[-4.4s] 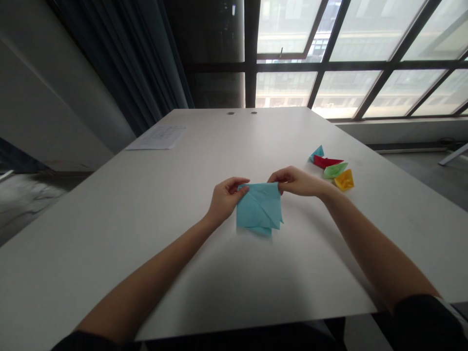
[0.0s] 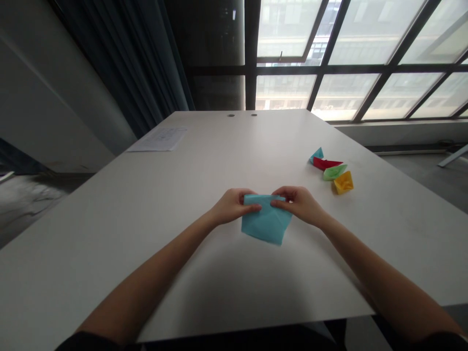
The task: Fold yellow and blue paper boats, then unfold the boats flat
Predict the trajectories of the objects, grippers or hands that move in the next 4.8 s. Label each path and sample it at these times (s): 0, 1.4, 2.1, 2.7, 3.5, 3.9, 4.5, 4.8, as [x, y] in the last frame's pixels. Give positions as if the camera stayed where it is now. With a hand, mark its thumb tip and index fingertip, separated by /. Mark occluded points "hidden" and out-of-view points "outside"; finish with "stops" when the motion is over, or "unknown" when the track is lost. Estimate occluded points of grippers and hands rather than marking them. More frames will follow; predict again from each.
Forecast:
light blue origami paper: [266, 216] [265, 201] [265, 200] [263, 202] [260, 198] [259, 200] [256, 193] [255, 192]
left hand: [261, 210]/[259, 206] [256, 204]/[263, 195] [256, 203]/[265, 195] [258, 207]/[266, 199] [256, 193]/[255, 192] [257, 194]/[255, 192] [251, 188]/[251, 186] [249, 187]/[249, 184]
right hand: [272, 202]/[271, 198] [271, 208]/[263, 197] [270, 211]/[261, 200] [273, 212]/[258, 203] [276, 195]/[276, 195] [275, 196]/[276, 196] [273, 201]/[275, 205] [272, 204]/[275, 204]

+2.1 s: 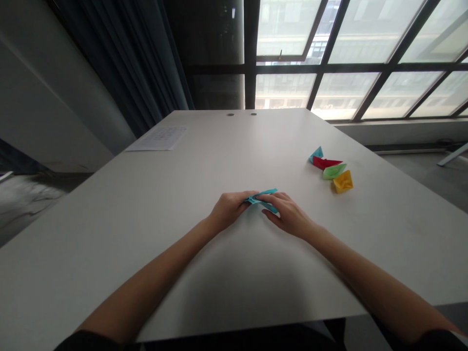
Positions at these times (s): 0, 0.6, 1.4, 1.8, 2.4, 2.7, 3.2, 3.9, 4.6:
light blue origami paper: [261, 200] [259, 201] [256, 198] [256, 200] [252, 193] [251, 192] [259, 202] [260, 207] [255, 208]
left hand: [252, 203]/[261, 195] [254, 206]/[263, 199] [253, 193]/[251, 191] [253, 193]/[251, 191] [247, 187]/[247, 185] [245, 187]/[246, 183] [255, 196]/[251, 199] [254, 207]/[253, 203] [261, 221]/[248, 198]
right hand: [267, 211]/[257, 200] [269, 212]/[253, 203] [272, 195]/[273, 194] [272, 195]/[272, 196] [269, 201]/[272, 204] [268, 203]/[272, 204] [276, 194]/[273, 197] [268, 202]/[270, 196] [262, 215]/[259, 197]

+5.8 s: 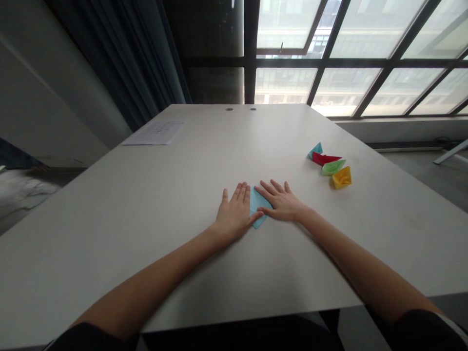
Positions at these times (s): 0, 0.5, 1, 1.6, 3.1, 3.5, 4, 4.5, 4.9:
left hand: [263, 212]/[250, 188] [264, 221]/[257, 195] [259, 218]/[250, 188] [244, 203]/[242, 194] [237, 205]/[242, 206] [239, 211]/[243, 211] [255, 214]/[257, 210] [256, 217]/[242, 204] [255, 217]/[242, 201]
right hand: [259, 208]/[256, 187] [264, 205]/[259, 188] [265, 207]/[260, 191] [265, 203]/[263, 195] [274, 203]/[266, 204] [271, 207]/[266, 208] [262, 208]/[253, 206] [267, 211]/[266, 204] [259, 193]/[258, 185]

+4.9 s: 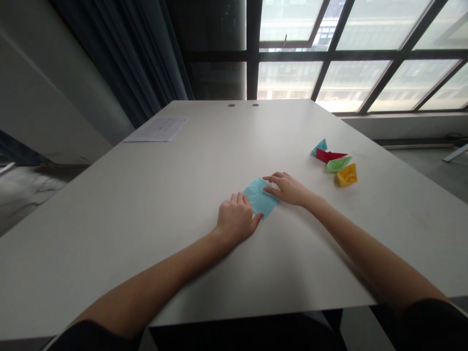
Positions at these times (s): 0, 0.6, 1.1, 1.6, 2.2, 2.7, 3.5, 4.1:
light blue origami paper: [261, 197] [261, 194] [261, 195] [261, 198] [258, 197] [257, 196] [262, 195] [265, 188]
left hand: [261, 214]/[247, 197] [268, 221]/[267, 220] [269, 223]/[269, 212] [251, 197]/[251, 190] [244, 203]/[248, 204] [248, 209]/[248, 204] [264, 217]/[256, 209] [252, 194]/[251, 197]
right hand: [265, 189]/[263, 180] [260, 186]/[257, 177] [262, 185]/[259, 180] [265, 196]/[261, 185] [267, 204]/[256, 204] [263, 216]/[254, 213] [281, 205]/[273, 200] [285, 186]/[278, 175]

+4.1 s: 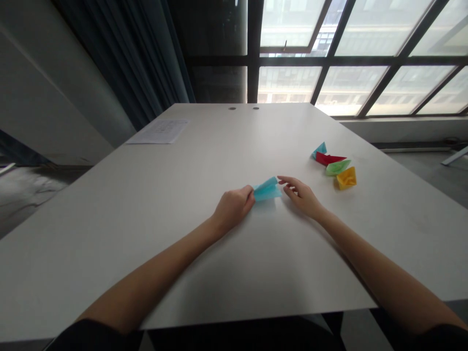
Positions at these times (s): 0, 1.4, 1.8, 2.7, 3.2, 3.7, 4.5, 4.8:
light blue origami paper: [265, 190] [261, 199] [262, 201] [262, 203] [260, 205] [260, 204] [259, 201] [259, 200]
left hand: [253, 195]/[252, 199] [246, 193]/[244, 193] [246, 198]/[248, 194] [244, 198]/[253, 198] [245, 201]/[252, 202] [256, 214]/[257, 211] [259, 212]/[253, 208] [255, 210]/[254, 208]
right hand: [284, 188]/[278, 178] [276, 198]/[274, 199] [276, 198]/[274, 197] [285, 200]/[274, 201] [283, 204]/[270, 203] [270, 207]/[265, 204] [267, 213]/[262, 207] [266, 211]/[260, 206]

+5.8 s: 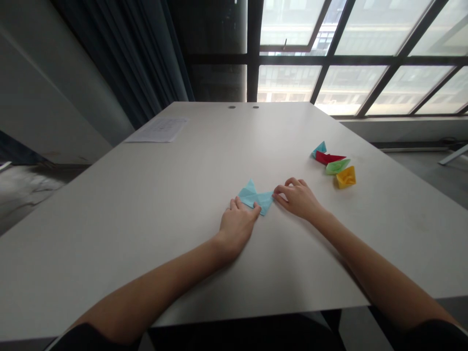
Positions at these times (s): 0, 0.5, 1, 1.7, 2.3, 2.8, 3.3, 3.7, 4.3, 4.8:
light blue origami paper: [257, 199] [272, 207] [271, 207] [265, 210] [265, 209] [268, 210] [269, 201] [264, 192] [267, 199] [264, 203]
left hand: [253, 214]/[255, 205] [269, 228]/[265, 217] [269, 227]/[265, 216] [267, 221]/[261, 203] [266, 215]/[259, 206] [268, 221]/[262, 203] [267, 211]/[265, 190] [261, 196]/[258, 195] [267, 201]/[261, 195] [264, 202]/[256, 199]
right hand: [274, 195]/[276, 195] [274, 195]/[274, 188] [273, 201]/[273, 180] [274, 208]/[262, 208] [268, 206]/[262, 200] [273, 210]/[273, 202] [275, 199]/[277, 197] [270, 200]/[269, 195] [267, 206]/[266, 195] [266, 211]/[263, 194]

